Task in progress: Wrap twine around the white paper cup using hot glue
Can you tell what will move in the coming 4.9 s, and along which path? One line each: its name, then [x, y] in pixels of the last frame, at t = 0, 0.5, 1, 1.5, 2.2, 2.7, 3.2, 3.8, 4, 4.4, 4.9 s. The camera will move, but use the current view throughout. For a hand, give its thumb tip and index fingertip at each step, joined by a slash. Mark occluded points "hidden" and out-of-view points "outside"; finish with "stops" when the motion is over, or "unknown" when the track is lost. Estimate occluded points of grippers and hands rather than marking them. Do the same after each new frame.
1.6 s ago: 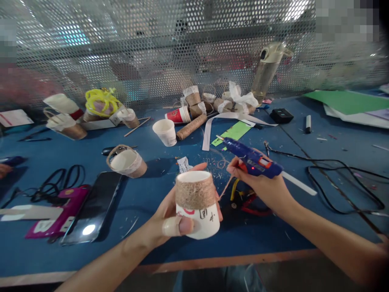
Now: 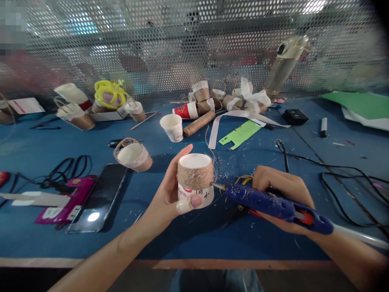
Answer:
twine-wrapped white paper cup: [196, 180] [196, 179] [195, 177] [195, 175] [196, 174] [196, 173] [203, 180] [215, 189] [215, 189] [212, 185] [205, 183]
blue hot glue gun: [274, 206] [268, 211] [265, 206] [265, 200] [267, 198] [268, 198] [280, 177] [261, 190] [260, 195] [271, 191] [263, 187]
left hand: [200, 197]/[189, 149] [208, 197]/[192, 150] [206, 193]/[189, 149] [199, 189]/[187, 152] [195, 187]/[192, 152] [192, 182]/[190, 148] [195, 190]/[197, 156] [208, 199]/[209, 164] [209, 198]/[210, 165] [210, 193]/[207, 163] [213, 193]/[202, 159]
right hand: [253, 200]/[269, 204] [251, 203]/[264, 205] [253, 202]/[269, 204] [256, 197]/[270, 200] [253, 194]/[272, 198] [252, 195]/[272, 198] [249, 180]/[256, 179] [239, 192]/[248, 189] [241, 196]/[249, 196] [243, 192]/[253, 193] [238, 194]/[246, 187]

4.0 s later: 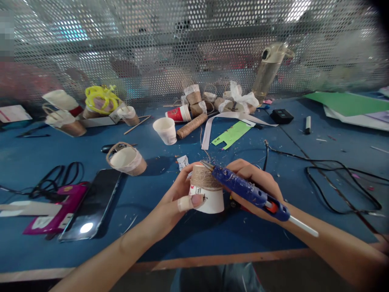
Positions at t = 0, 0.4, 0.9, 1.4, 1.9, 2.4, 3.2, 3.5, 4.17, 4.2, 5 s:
twine-wrapped white paper cup: [207, 188] [205, 184] [198, 183] [199, 183] [202, 187] [204, 187] [196, 192] [195, 189] [189, 177] stops
blue hot glue gun: [248, 191] [258, 187] [251, 183] [254, 171] [247, 172] [245, 173] [310, 182] [314, 179] [277, 168] [275, 172] [264, 202]
left hand: [201, 196]/[202, 166] [202, 192]/[199, 164] [205, 192]/[194, 160] [206, 194]/[193, 163] [206, 200]/[197, 165] [208, 199]/[200, 162] [181, 208]/[194, 154] [190, 217]/[194, 155] [182, 188]/[190, 151] [182, 187]/[190, 151] [192, 192]/[185, 152]
right hand: [232, 193]/[238, 193] [234, 190]/[242, 190] [229, 191]/[236, 185] [226, 183]/[233, 181] [223, 185]/[231, 181] [223, 185]/[232, 177] [263, 168]/[278, 171] [267, 171]/[284, 165] [246, 171]/[256, 172] [244, 175]/[255, 177] [244, 194]/[258, 199]

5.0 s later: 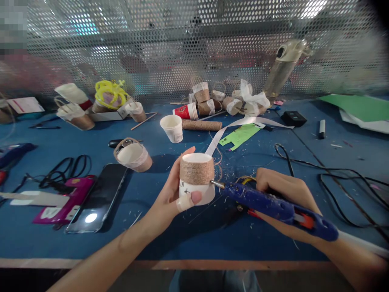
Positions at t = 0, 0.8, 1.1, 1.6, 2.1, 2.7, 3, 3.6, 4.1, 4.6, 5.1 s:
twine-wrapped white paper cup: [197, 178] [195, 177] [197, 175] [195, 175] [195, 177] [199, 178] [205, 182] [205, 180] [204, 183] [207, 188] [211, 192]
blue hot glue gun: [275, 208] [271, 203] [271, 208] [269, 200] [271, 205] [275, 178] [255, 171] [267, 177] [271, 174] [259, 173] [253, 172]
left hand: [199, 193]/[193, 151] [202, 191]/[190, 149] [203, 192]/[185, 147] [192, 186]/[190, 159] [196, 188]/[195, 161] [198, 185]/[202, 162] [201, 188]/[208, 165] [207, 187]/[207, 165] [214, 195]/[201, 162] [214, 202]/[204, 163] [219, 208]/[209, 167]
right hand: [253, 198]/[269, 204] [252, 197]/[269, 202] [256, 204]/[268, 206] [251, 197]/[267, 200] [254, 201]/[270, 204] [243, 186]/[246, 174] [228, 189]/[232, 171] [231, 192]/[242, 182] [236, 188]/[241, 188] [230, 187]/[238, 184] [226, 193]/[237, 183]

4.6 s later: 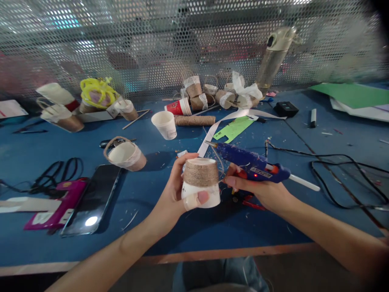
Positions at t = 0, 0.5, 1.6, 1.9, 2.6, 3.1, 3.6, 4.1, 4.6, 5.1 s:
twine-wrapped white paper cup: [201, 182] [205, 186] [191, 177] [193, 176] [192, 176] [191, 174] stops
blue hot glue gun: [251, 164] [245, 164] [309, 165] [296, 167] [273, 199] [268, 204] [267, 204] [264, 190] [267, 194] [263, 181]
left hand: [208, 195]/[197, 158] [212, 201]/[202, 162] [187, 193]/[191, 146] [188, 187]/[194, 150] [193, 190]/[192, 150] [199, 190]/[186, 148] [201, 188]/[186, 148] [192, 183]/[187, 148] [191, 182]/[189, 153] [189, 179]/[192, 156]
right hand: [224, 180]/[232, 176] [220, 186]/[231, 175] [254, 177]/[257, 173] [252, 185]/[253, 168] [247, 197]/[263, 199] [250, 193]/[263, 199] [248, 191]/[262, 197] [247, 187]/[265, 191] [250, 191]/[267, 194] [251, 186]/[265, 189]

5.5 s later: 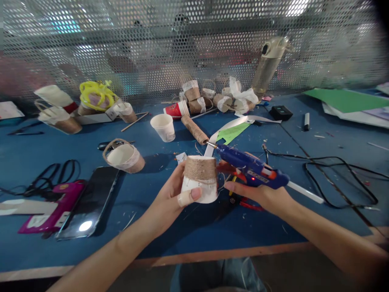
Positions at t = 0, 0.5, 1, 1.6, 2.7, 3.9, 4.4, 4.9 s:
twine-wrapped white paper cup: [200, 178] [200, 176] [197, 175] [199, 180] [205, 182] [187, 173] stops
blue hot glue gun: [251, 168] [247, 167] [263, 171] [255, 168] [240, 166] [258, 187] [259, 198] [257, 199]
left hand: [199, 188]/[199, 161] [204, 182]/[200, 160] [207, 186]/[191, 151] [202, 191]/[194, 159] [215, 199]/[202, 157] [182, 180]/[184, 147] [185, 185]/[178, 148] [185, 183]/[180, 148]
right hand: [225, 186]/[227, 164] [221, 182]/[226, 175] [230, 185]/[230, 189] [226, 179]/[231, 184] [219, 182]/[228, 173] [233, 188]/[248, 196] [238, 199]/[254, 201] [239, 200]/[256, 200]

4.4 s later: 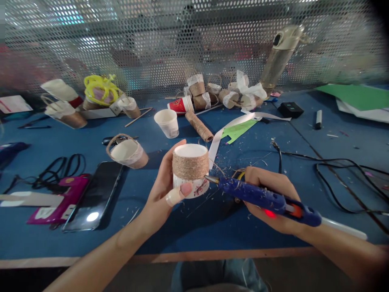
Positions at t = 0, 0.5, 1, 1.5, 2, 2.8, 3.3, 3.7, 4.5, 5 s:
twine-wrapped white paper cup: [191, 170] [190, 169] [191, 168] [190, 167] [190, 168] [190, 169] [197, 171] [205, 175] [204, 172] [203, 171]
blue hot glue gun: [266, 199] [264, 200] [263, 201] [263, 196] [265, 199] [265, 199] [285, 176] [258, 172] [250, 175] [262, 175]
left hand: [189, 183]/[182, 144] [189, 181]/[184, 144] [186, 177]/[188, 149] [181, 171]/[186, 148] [187, 183]/[187, 148] [182, 177]/[189, 152] [193, 180]/[192, 150] [204, 187]/[197, 151] [206, 184]/[196, 151] [206, 182]/[195, 151]
right hand: [244, 199]/[261, 202] [244, 200]/[263, 201] [243, 200]/[263, 201] [244, 196]/[263, 198] [243, 199]/[263, 200] [245, 199]/[263, 200] [247, 178]/[256, 182] [226, 187]/[234, 178] [224, 192]/[235, 184] [227, 188]/[235, 179]

